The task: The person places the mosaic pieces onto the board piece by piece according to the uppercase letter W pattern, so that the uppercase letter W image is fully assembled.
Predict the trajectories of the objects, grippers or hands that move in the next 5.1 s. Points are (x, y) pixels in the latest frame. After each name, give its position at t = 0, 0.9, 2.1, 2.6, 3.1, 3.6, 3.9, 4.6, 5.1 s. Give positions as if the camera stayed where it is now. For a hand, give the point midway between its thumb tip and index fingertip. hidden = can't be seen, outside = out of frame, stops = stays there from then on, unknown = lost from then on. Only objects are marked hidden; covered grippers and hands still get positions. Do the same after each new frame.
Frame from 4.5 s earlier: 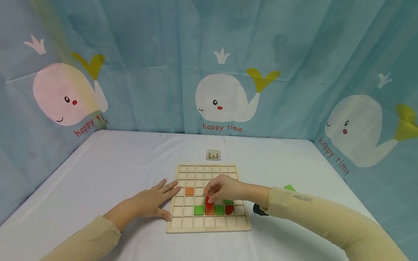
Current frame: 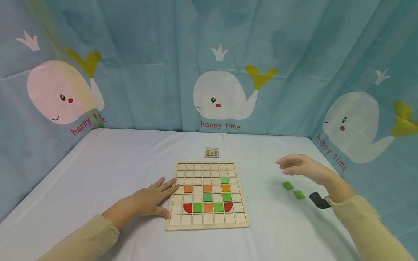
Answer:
green square mosaic piece: (287, 186) (287, 186) (287, 184) (287, 184) (284, 178) (274, 174) (265, 172) (250, 169) (235, 172)
right hand: (278, 169) (281, 185) (283, 187) (284, 185) (280, 178) (271, 173) (261, 170) (247, 167) (232, 169)

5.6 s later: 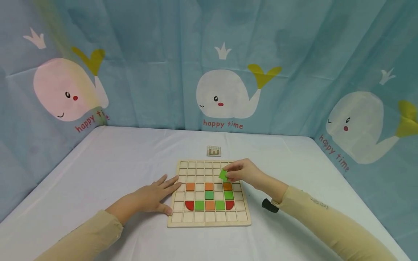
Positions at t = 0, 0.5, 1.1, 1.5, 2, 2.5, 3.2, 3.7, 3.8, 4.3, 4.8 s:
green square mosaic piece: (224, 175) (213, 179) (202, 178) (196, 177) (191, 178) stops
right hand: (220, 174) (210, 177) (198, 175) (192, 173) (187, 176) (189, 174) (224, 166) (246, 165) (249, 164) (261, 163) (274, 164)

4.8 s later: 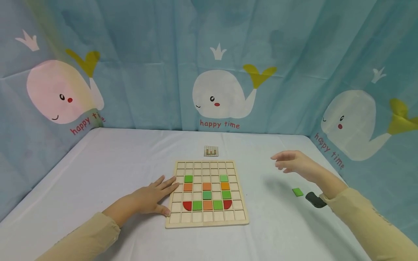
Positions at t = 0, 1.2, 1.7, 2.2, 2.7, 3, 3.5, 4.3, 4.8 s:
green square mosaic piece: (298, 192) (298, 192) (298, 192) (297, 192) (297, 193) (297, 193) (296, 189) (271, 176) (258, 174)
right hand: (271, 162) (292, 187) (296, 193) (295, 196) (297, 197) (296, 197) (293, 192) (269, 174) (256, 172)

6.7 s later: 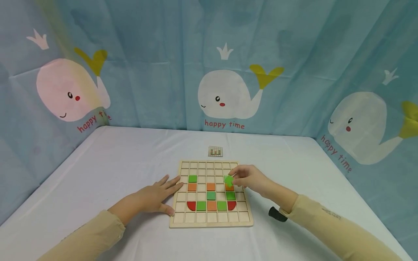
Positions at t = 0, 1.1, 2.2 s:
green square mosaic piece: (229, 181) (212, 191) (192, 195)
right hand: (226, 180) (208, 190) (188, 193)

